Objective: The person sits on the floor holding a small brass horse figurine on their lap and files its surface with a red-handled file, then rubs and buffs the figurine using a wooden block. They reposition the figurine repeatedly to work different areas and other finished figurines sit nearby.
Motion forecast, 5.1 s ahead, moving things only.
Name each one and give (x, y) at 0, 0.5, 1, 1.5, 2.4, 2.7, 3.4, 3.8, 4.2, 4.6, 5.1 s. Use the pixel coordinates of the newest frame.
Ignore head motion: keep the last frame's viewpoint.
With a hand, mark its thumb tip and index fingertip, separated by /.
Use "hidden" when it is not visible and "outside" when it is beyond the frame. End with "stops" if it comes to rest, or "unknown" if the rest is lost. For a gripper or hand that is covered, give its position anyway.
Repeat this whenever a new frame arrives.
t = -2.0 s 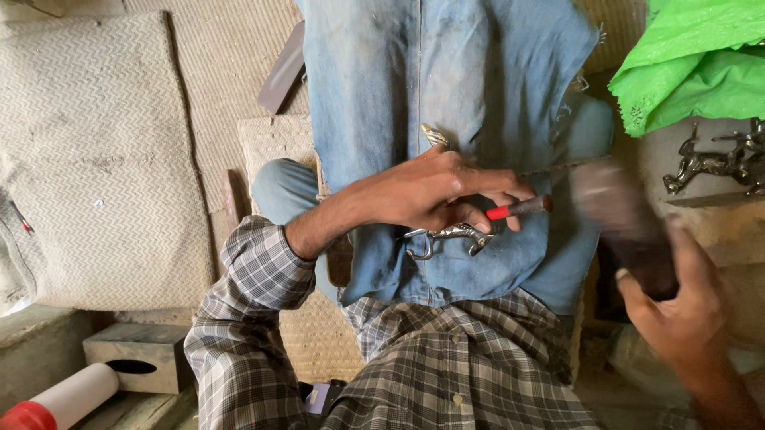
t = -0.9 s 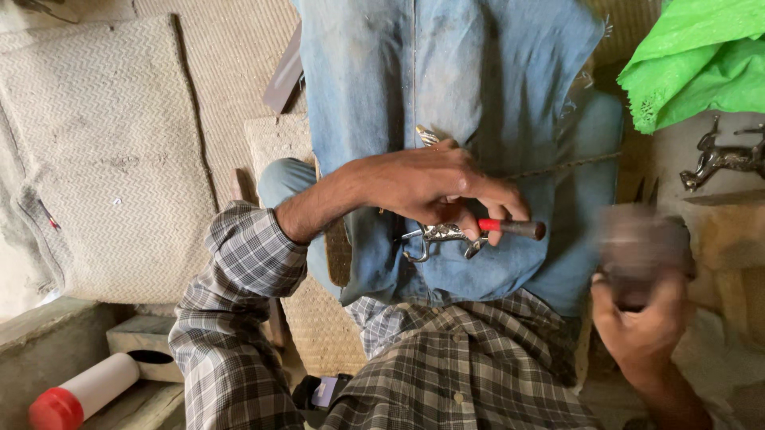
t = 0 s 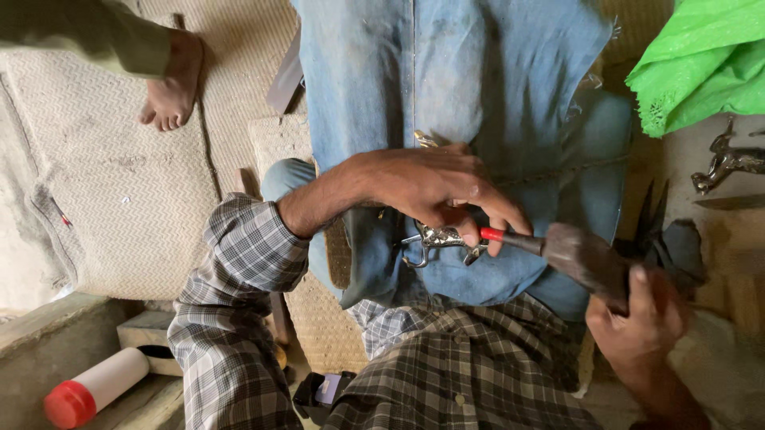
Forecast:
red-handled metal tool: (494, 235) (454, 133) (363, 203) (397, 201) (390, 192) (386, 198) (389, 199) (392, 203) (392, 204) (394, 203) (350, 202)
dark wooden block: (593, 266) (660, 259) (630, 220) (627, 219) (522, 168) (550, 153) (489, 175) (482, 186) (536, 156) (518, 164) (601, 170)
left hand: (477, 251)/(524, 237) (445, 152)/(469, 102) (382, 204)/(377, 179) (409, 206)/(401, 186) (389, 201)/(392, 163) (387, 205)/(391, 171) (388, 207)/(397, 166) (390, 211)/(403, 173) (391, 215)/(398, 173) (394, 213)/(399, 175) (365, 212)/(337, 175)
right hand: (605, 286)/(633, 273) (593, 278)/(679, 254) (568, 256)/(620, 233) (563, 257)/(618, 231) (557, 202)/(572, 155) (556, 215)/(600, 152) (546, 230)/(538, 162) (556, 214)/(517, 181) (555, 209)/(585, 142) (561, 218)/(569, 153) (580, 225)/(617, 176)

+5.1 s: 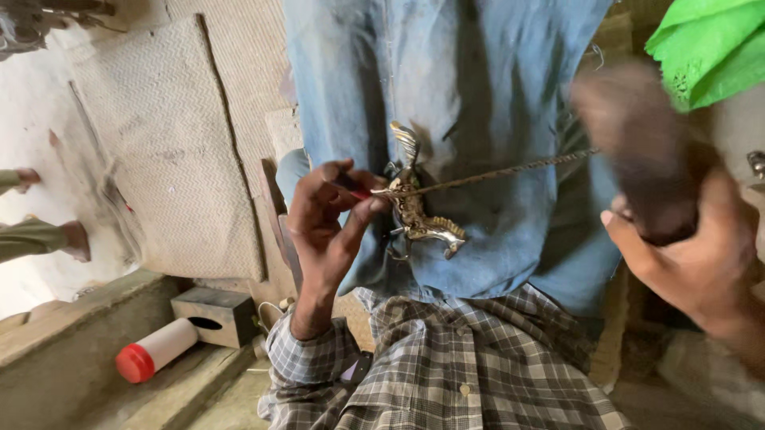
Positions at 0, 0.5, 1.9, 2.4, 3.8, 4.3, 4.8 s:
red-handled metal tool: (359, 191) hidden (594, 239) (443, 124) (393, 180) (384, 195) (384, 192)
dark wooden block: (639, 149) (739, 277) outside outside (502, 152) (515, 128) (495, 153)
left hand: (374, 200)/(345, 165) outside/(432, 416) (575, 252)/(652, 233) (456, 140)/(454, 92) (396, 191)/(393, 149) (389, 206)/(386, 159) (386, 204)/(382, 155)
right hand: (613, 212)/(656, 156) (664, 248)/outside outside outside (550, 187)/(535, 124) (550, 187)/(556, 110) (552, 188)/(524, 125)

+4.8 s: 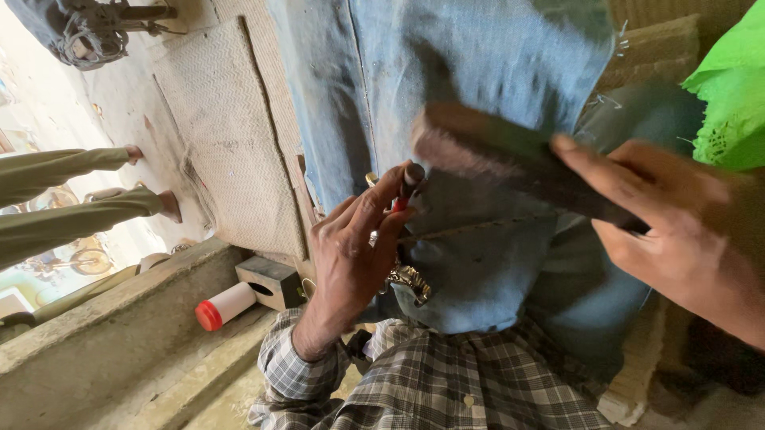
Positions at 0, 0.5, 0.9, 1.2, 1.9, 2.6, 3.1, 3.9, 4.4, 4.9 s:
red-handled metal tool: (400, 202) (405, 207) (411, 207) (418, 208) (437, 207) (472, 206) (487, 207) (507, 205) (513, 204) (521, 200)
dark wooden block: (526, 164) (507, 176) (526, 172) (558, 139) (599, 155) (730, 106) outside outside outside outside
left hand: (405, 211)/(398, 167) (411, 212)/(402, 175) (415, 215)/(410, 173) (423, 218)/(411, 175) (443, 217)/(441, 175) (470, 223)/(473, 166) (492, 224)/(489, 167) (522, 221)/(512, 161) (530, 218)/(522, 161) (536, 218)/(526, 157)
right hand: (594, 204)/(557, 139) (588, 195)/(544, 133) (625, 214)/(567, 141) (646, 194)/(580, 130) (722, 203)/(676, 90) outside outside outside outside outside

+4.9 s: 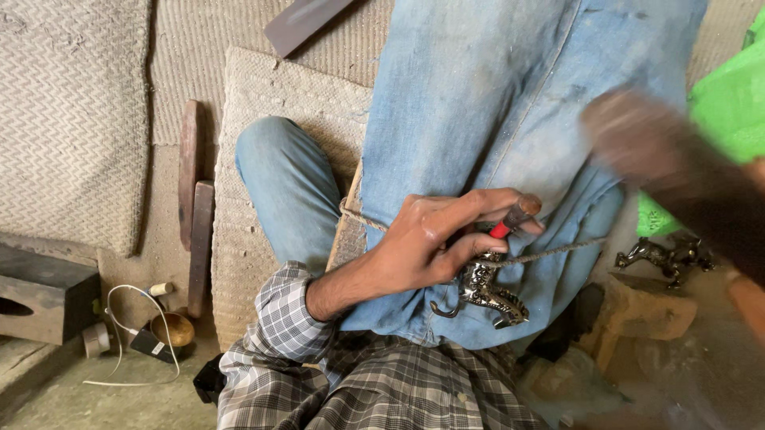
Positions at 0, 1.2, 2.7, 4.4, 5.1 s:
red-handled metal tool: (501, 229) (437, 229) (504, 215) (400, 173) (388, 182)
dark wooden block: (681, 177) (592, 214) outside (743, 246) (518, 339)
thin twisted rope: (502, 262) (502, 262) (502, 262) (502, 262) (471, 218)
left hand: (503, 245)/(522, 197) (428, 243)/(448, 203) (505, 230)/(513, 184) (419, 183)/(384, 151) (385, 193)/(386, 174)
right hand: (650, 174)/(644, 100) (574, 281)/(592, 218) (690, 250)/(718, 203) (706, 271)/(708, 260) (538, 285)/(553, 240)

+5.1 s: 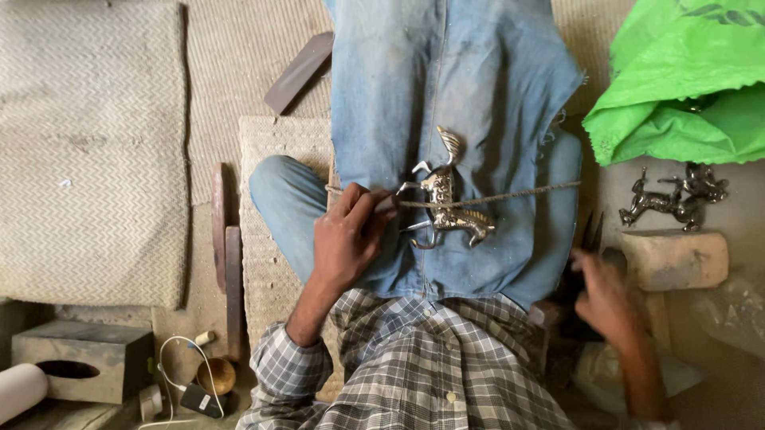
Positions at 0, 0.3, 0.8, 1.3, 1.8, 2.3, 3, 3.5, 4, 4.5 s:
brass horse figurine: (442, 196) (442, 196) (442, 196) (434, 196) (424, 188) (432, 191) stops
red-handled metal tool: (385, 203) (383, 176) (346, 204) (392, 173) (378, 205) (361, 211) (399, 190) (396, 186) (386, 202) (390, 186)
thin twisted rope: (457, 203) (455, 179) (472, 218) (428, 276) (426, 276) (457, 244) (473, 184) (480, 186) (460, 212) (475, 214)
left hand: (385, 213)/(382, 196) (394, 178)/(387, 167) (378, 186)/(354, 191) (393, 181)/(383, 175) (392, 210)/(374, 214) (376, 228)/(362, 215) (410, 204)/(404, 184) (410, 195)/(403, 173) (402, 207)/(393, 192) (400, 191)/(409, 170)
right hand: (572, 285)/(569, 233) (536, 145)/(550, 126) (584, 131)/(587, 138) (465, 233)/(464, 205) (463, 171)/(461, 149) (546, 214)/(543, 203) (604, 92)/(604, 68) (570, 177)/(573, 175) (494, 222)/(497, 202) (572, 299)/(557, 268)

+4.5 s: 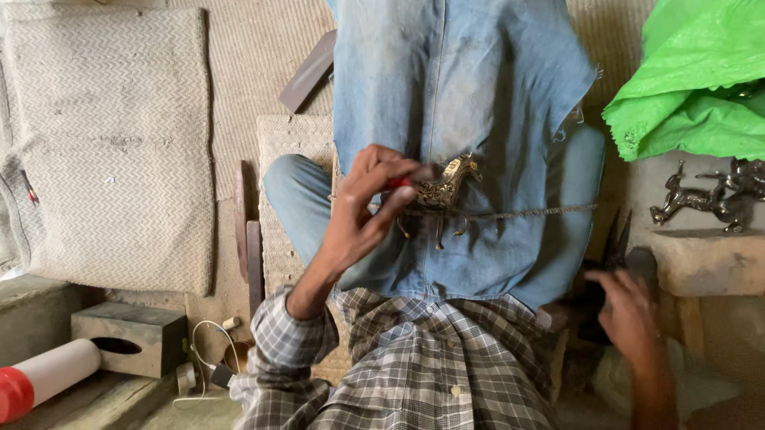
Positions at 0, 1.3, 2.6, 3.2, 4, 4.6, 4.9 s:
red-handled metal tool: (400, 183) (497, 194) (489, 200) (479, 206) (470, 201) (452, 198) (448, 198)
dark wooden block: (555, 317) (719, 310) (599, 213) (729, 226) (566, 203) (564, 192) (559, 195)
left hand: (411, 187)/(420, 166) (494, 214)/(531, 169) (487, 214)/(517, 176) (471, 220)/(492, 191) (466, 210)/(490, 184) (440, 209)/(467, 173) (443, 208)/(459, 177)
right hand: (603, 298)/(587, 265) (680, 313)/(689, 307) (662, 279)/(679, 232) (664, 282)/(683, 264) (633, 268)/(634, 237) (592, 253)/(610, 187) (594, 258)/(599, 196)

